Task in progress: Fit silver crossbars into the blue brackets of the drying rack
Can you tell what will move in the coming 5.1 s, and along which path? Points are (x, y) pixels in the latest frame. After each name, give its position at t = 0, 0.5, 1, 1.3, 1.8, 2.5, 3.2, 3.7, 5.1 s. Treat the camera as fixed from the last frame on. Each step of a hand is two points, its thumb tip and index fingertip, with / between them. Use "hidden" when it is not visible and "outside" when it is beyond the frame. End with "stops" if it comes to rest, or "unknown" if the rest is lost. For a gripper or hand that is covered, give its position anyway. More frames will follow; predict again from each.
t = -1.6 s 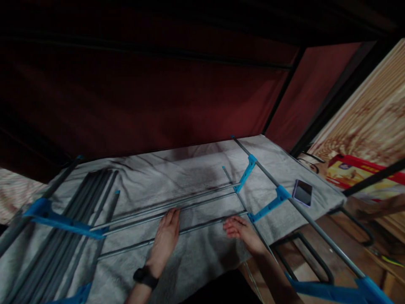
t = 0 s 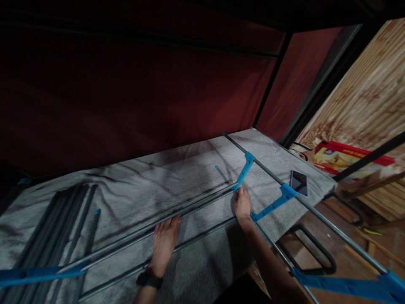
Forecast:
right hand: (238, 196)/(235, 193) (238, 196)/(235, 194) (235, 194)/(235, 190) (236, 194)/(235, 189) (235, 193)/(235, 190) (236, 194)/(235, 191) (263, 231)/(263, 223) (252, 217)/(249, 217) (221, 231)/(217, 224)

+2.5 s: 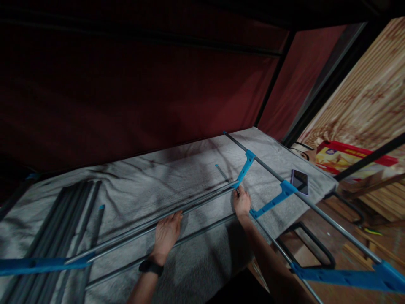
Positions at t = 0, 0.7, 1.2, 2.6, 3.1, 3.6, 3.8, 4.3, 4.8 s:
silver crossbar: (182, 240) (182, 240) (182, 240) (179, 244) (179, 246) (181, 254) stops
rack side frame with blue brackets: (274, 202) (270, 201) (267, 200) (277, 209) (277, 209) (277, 209) (282, 209) (273, 203) (273, 204)
right hand: (237, 192)/(236, 189) (263, 228)/(264, 220) (253, 215)/(250, 214) (222, 228)/(219, 221) (217, 238)/(214, 236) (241, 226)/(239, 231) (256, 226)/(256, 232) (253, 216)/(251, 212) (251, 214)/(249, 211)

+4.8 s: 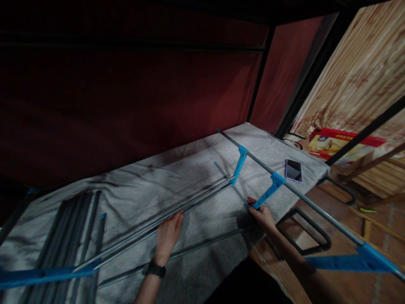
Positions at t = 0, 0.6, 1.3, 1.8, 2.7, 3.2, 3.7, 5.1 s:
silver crossbar: (175, 216) (175, 217) (174, 216) (174, 216) (174, 216) (174, 216) (175, 217) (170, 235)
left hand: (179, 218)/(183, 212) (178, 218)/(182, 211) (178, 218)/(181, 211) (178, 218)/(181, 211) (178, 218)/(182, 211) (178, 219)/(182, 211) (178, 218)/(182, 211) (159, 236)/(161, 233)
right hand: (249, 206)/(247, 203) (250, 207)/(246, 203) (250, 207)/(246, 203) (250, 208)/(246, 203) (235, 197)/(239, 182) (232, 194)/(233, 182) (231, 195)/(235, 183) unknown

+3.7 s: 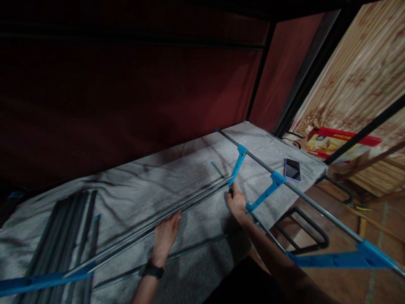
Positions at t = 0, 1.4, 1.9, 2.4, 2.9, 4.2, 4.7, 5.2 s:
silver crossbar: (184, 252) (184, 252) (184, 252) (184, 252) (184, 252) (178, 254) (183, 248) (186, 239)
silver crossbar: (173, 217) (168, 236) (166, 234) (160, 231) stops
left hand: (177, 218)/(180, 211) (157, 237)/(159, 233) (153, 238)/(158, 235) (152, 234)/(156, 237) (182, 252)/(185, 238) (172, 268)/(180, 247) (174, 269)/(184, 245) (126, 290)/(137, 267)

